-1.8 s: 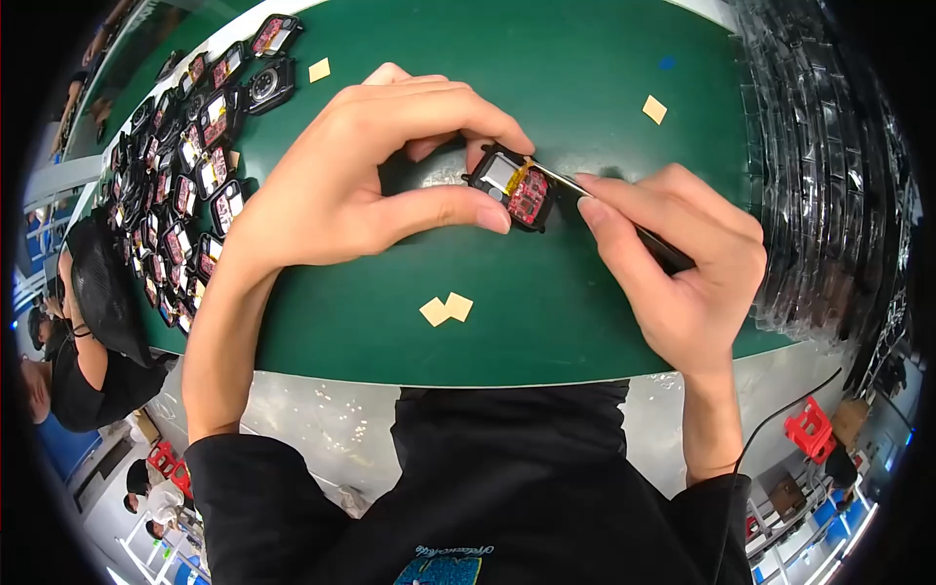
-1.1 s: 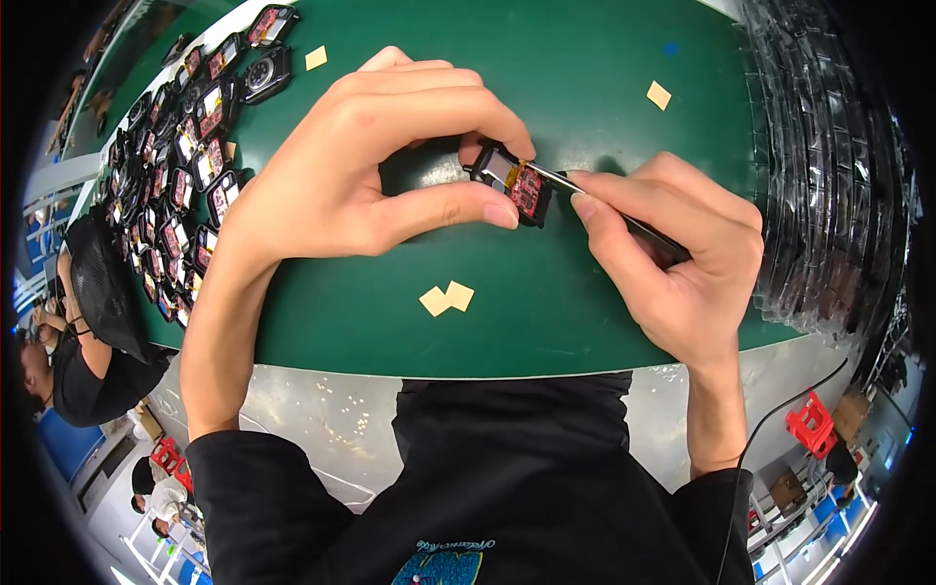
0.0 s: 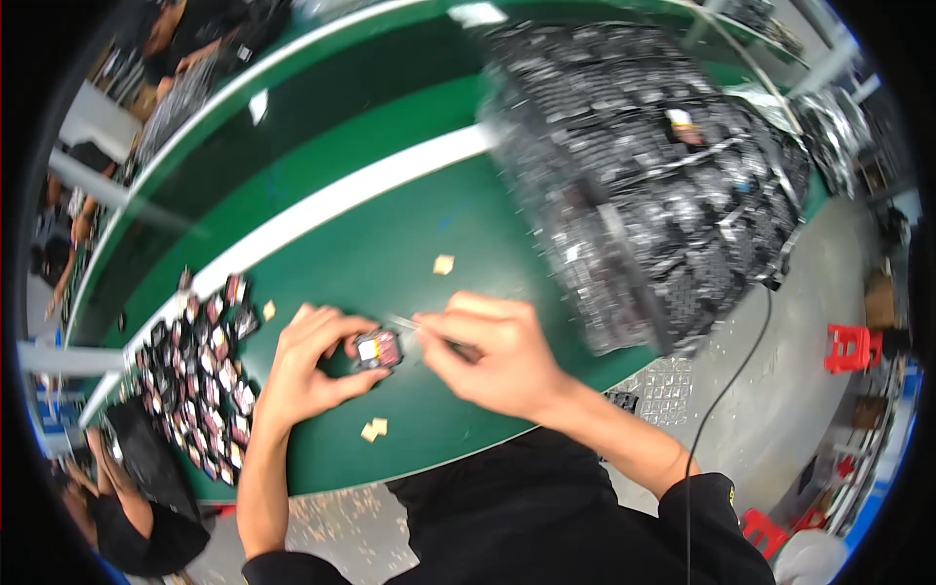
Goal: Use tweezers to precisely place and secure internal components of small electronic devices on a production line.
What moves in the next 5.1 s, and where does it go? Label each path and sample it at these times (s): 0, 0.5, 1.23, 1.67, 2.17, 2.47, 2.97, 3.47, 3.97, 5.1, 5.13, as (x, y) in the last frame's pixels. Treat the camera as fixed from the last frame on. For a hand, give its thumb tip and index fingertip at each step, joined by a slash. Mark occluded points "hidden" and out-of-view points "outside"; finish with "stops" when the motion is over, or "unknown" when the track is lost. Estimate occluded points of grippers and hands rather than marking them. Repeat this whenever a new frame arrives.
black metal tweezers: (437, 338) (430, 328) (440, 332) (450, 327) (451, 321) (453, 323) (440, 345) (439, 345) (431, 346) (438, 353) (437, 353)
open smartwatch case with red circuit board: (376, 350) (608, 126) (662, 143) stops
open smartwatch case with red circuit board: hidden hidden hidden (211, 262) (360, 327) (364, 326) (383, 352) (381, 350) (380, 350) (380, 360) (379, 360)
left hand: (376, 374)/(368, 329) (559, 174)/(580, 92) (240, 231)/(226, 219) (223, 271)/(208, 255) (379, 363)/(350, 298) (371, 353)/(358, 304) (385, 383)/(379, 330) (383, 380)/(373, 327) (379, 384)/(371, 330) (379, 391)/(376, 342) (378, 391)/(375, 342)
right hand: (425, 335)/(414, 320) (423, 334)/(416, 316) (432, 334)/(425, 320) (441, 327)/(435, 312) (441, 321)/(437, 305) (443, 324)/(438, 309) (433, 343)/(422, 335) (434, 348)/(420, 336) (430, 344)/(408, 332) (433, 352)/(415, 345) (432, 352)/(416, 345)

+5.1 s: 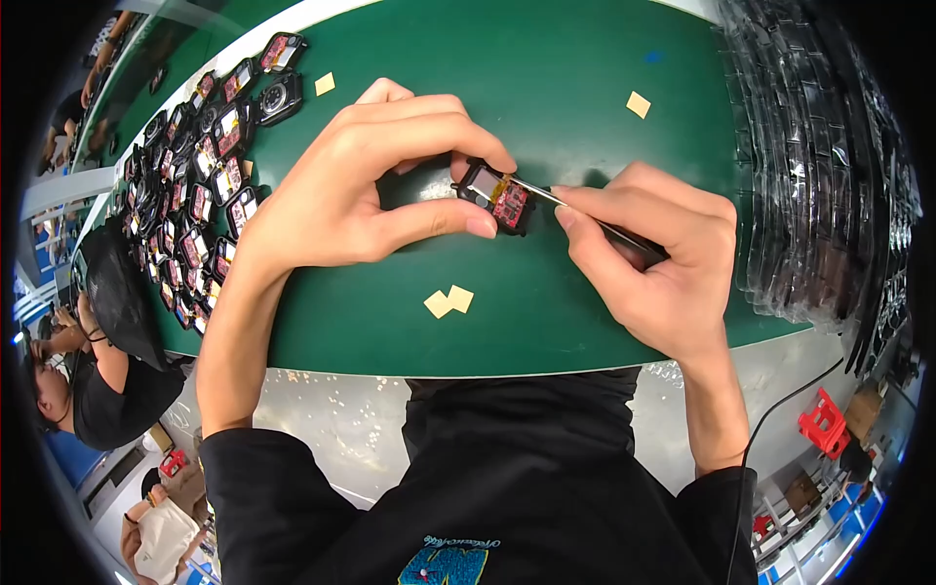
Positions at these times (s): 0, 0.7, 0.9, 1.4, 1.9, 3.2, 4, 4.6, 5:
black metal tweezers: (588, 218) (594, 194) (582, 186) (562, 188) (598, 195) (616, 187) (613, 215) stops
open smartwatch case with red circuit board: (497, 196) (465, 181) (498, 90) hidden hidden hidden hidden hidden hidden
open smartwatch case with red circuit board: hidden (138, 47) (138, 47) (138, 47) (138, 47) (482, 132) (527, 195) (528, 189) (537, 187)
left hand: (470, 241)/(495, 168) (456, 220)/(467, 147) (502, 165)/(513, 47) unknown
right hand: (577, 214)/(563, 194) (583, 185)/(581, 158) (578, 189)/(574, 161) (567, 190)/(562, 161) (589, 194)/(587, 171) (602, 179)/(605, 160) (602, 212)/(598, 193) (590, 207)/(583, 188) (593, 207)/(586, 181)

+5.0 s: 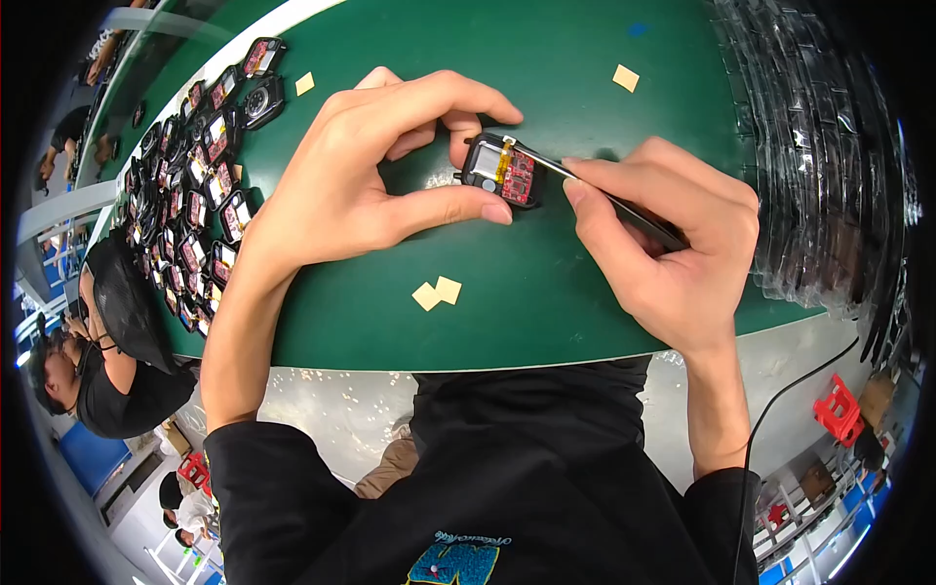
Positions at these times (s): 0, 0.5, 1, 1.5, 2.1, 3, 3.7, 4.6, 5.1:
black metal tweezers: (601, 195) (586, 188) (594, 205) (588, 204) (592, 206) (574, 210) (609, 179) (551, 167) (585, 177)
open smartwatch case with red circuit board: (502, 170) (493, 169) (486, 179) (484, 182) (488, 183) (499, 178) (489, 174) hidden hidden
left hand: (482, 225)/(508, 126) (479, 223)/(498, 132) (461, 238)/(493, 147) (471, 232)/(492, 155) (480, 228)/(500, 155) (483, 224)/(502, 149) (469, 212)/(485, 139) unknown
right hand: (585, 190)/(574, 162) (583, 186)/(566, 153) (578, 200)/(565, 173) (576, 199)/(563, 176) (581, 200)/(567, 176) (578, 209)/(559, 183) (595, 170)/(592, 145) (555, 173)/(547, 151) (578, 179)/(574, 153)

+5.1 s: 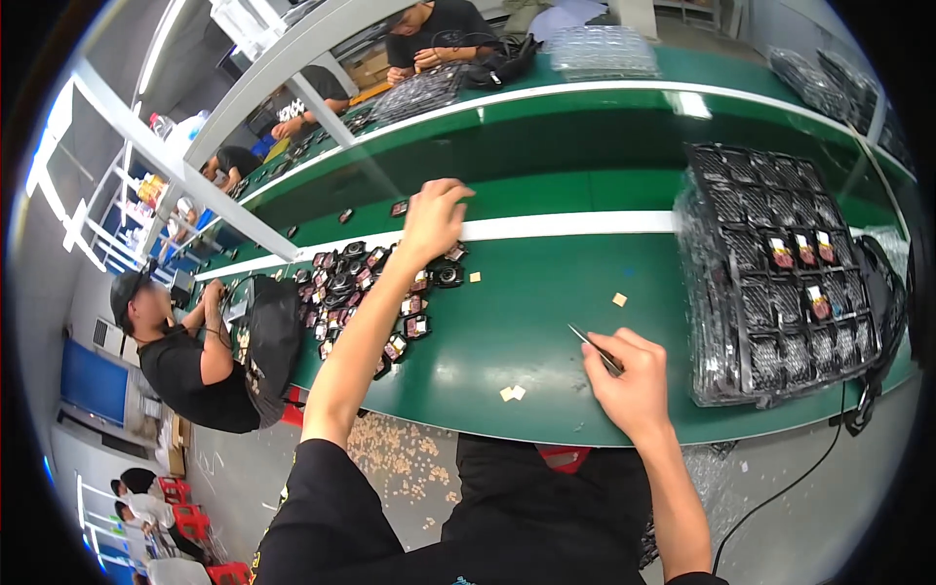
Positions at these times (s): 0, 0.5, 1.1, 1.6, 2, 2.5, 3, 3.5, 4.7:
black metal tweezers: (595, 348) (601, 348) (616, 341) (606, 347) (604, 365) (604, 363) (599, 362) (599, 366) (605, 351)
open smartwatch case with red circuit board: (399, 208) (406, 200) (540, 311) (554, 339) (557, 345) (558, 341) (558, 342) (553, 348) (550, 351)
left hand: (461, 206)/(470, 192) (420, 207)/(427, 193) (544, 349)/(554, 292) (546, 370)/(566, 328) (544, 379)/(564, 334) (548, 376)/(562, 329) (546, 374)/(561, 329) (536, 379)/(560, 336) (538, 376)/(555, 335)
right hand: (591, 348)/(592, 337) (598, 345)/(601, 333) (607, 339)/(611, 329) (600, 349)/(600, 336) (601, 364)/(595, 353) (602, 362)/(594, 344) (601, 362)/(591, 343) (597, 368)/(588, 352) (596, 348)/(596, 333)

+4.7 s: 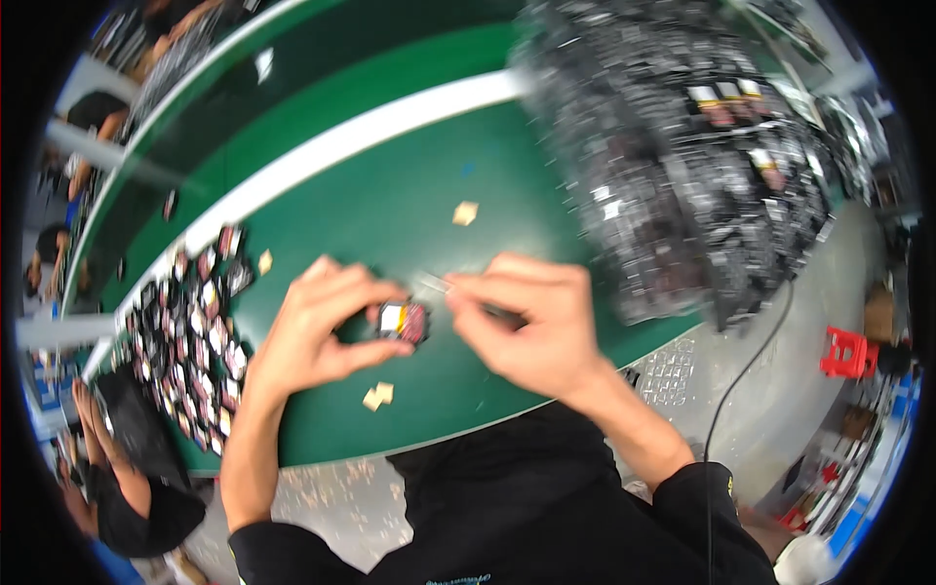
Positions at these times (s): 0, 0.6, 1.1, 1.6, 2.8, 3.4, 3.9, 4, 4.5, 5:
black metal tweezers: (474, 300) (451, 295) (450, 301) (460, 298) (474, 298) (476, 313) stops
open smartwatch case with red circuit board: (401, 322) (741, 156) (785, 162) (785, 162) hidden hidden hidden hidden hidden hidden
open smartwatch case with red circuit board: (170, 203) (170, 203) (170, 203) (193, 181) (378, 291) (400, 316) (396, 312) (396, 313) (391, 321) (391, 324)
left hand: (402, 354)/(398, 297) (716, 197)/(734, 115) (683, 78)/(706, 58) (202, 190)/(198, 168) (385, 312)/(386, 255) (401, 350)/(404, 286) (399, 348)/(400, 282) (398, 347)/(399, 282) (392, 353)/(402, 292) (385, 347)/(398, 293)
right hand: (460, 299)/(451, 281) (449, 296)/(441, 277) (447, 303)/(441, 286) (451, 302)/(445, 280) (467, 298)/(461, 278) (473, 312)/(457, 300) (475, 309)/(454, 290) (473, 311)/(451, 289) (464, 316)/(448, 299) (462, 317)/(446, 303)

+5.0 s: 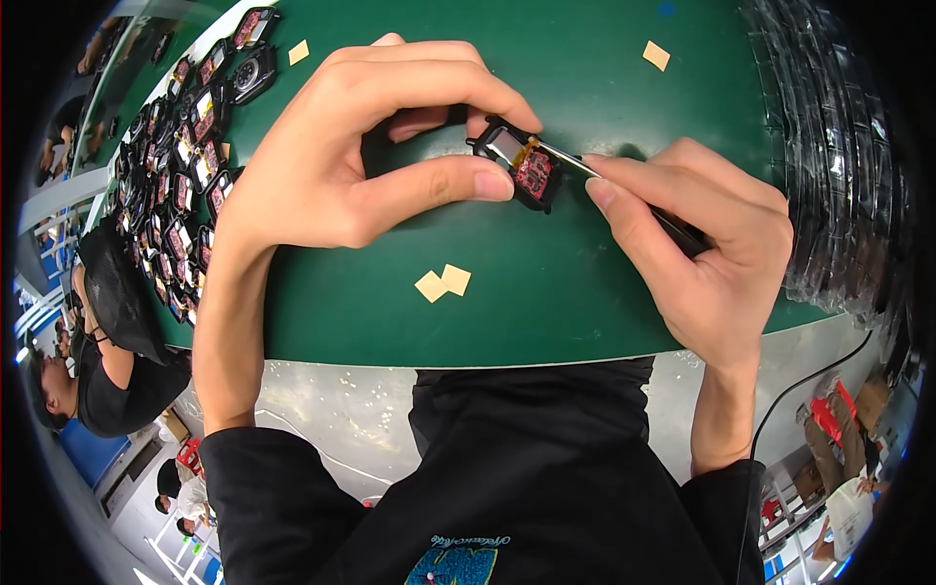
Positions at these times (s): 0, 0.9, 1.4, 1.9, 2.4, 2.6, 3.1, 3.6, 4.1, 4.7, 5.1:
black metal tweezers: (623, 195) (628, 195) (621, 194) (621, 198) (618, 202) (618, 203) (609, 207) (635, 188) (632, 177) (605, 173) (623, 187)
open smartwatch case with red circuit board: (519, 162) (526, 154) (522, 156) (514, 164) (509, 167) (515, 169) (509, 171) (516, 169) (475, 133) hidden hidden
left hand: (472, 202)/(516, 124) (475, 206)/(520, 114) (472, 204)/(515, 116) (463, 202)/(515, 124) (458, 205)/(517, 126) (470, 208)/(524, 132) (478, 219)/(513, 138) (466, 214)/(510, 134) (463, 172)/(461, 95) unknown
right hand: (606, 191)/(595, 162) (616, 189)/(605, 150) (613, 185)/(601, 152) (605, 194)/(596, 165) (605, 200)/(593, 170) (608, 202)/(592, 171) (607, 202)/(590, 177) (620, 183)/(619, 156) (619, 178)/(623, 142) (601, 186)/(587, 156) (624, 185)/(619, 161)

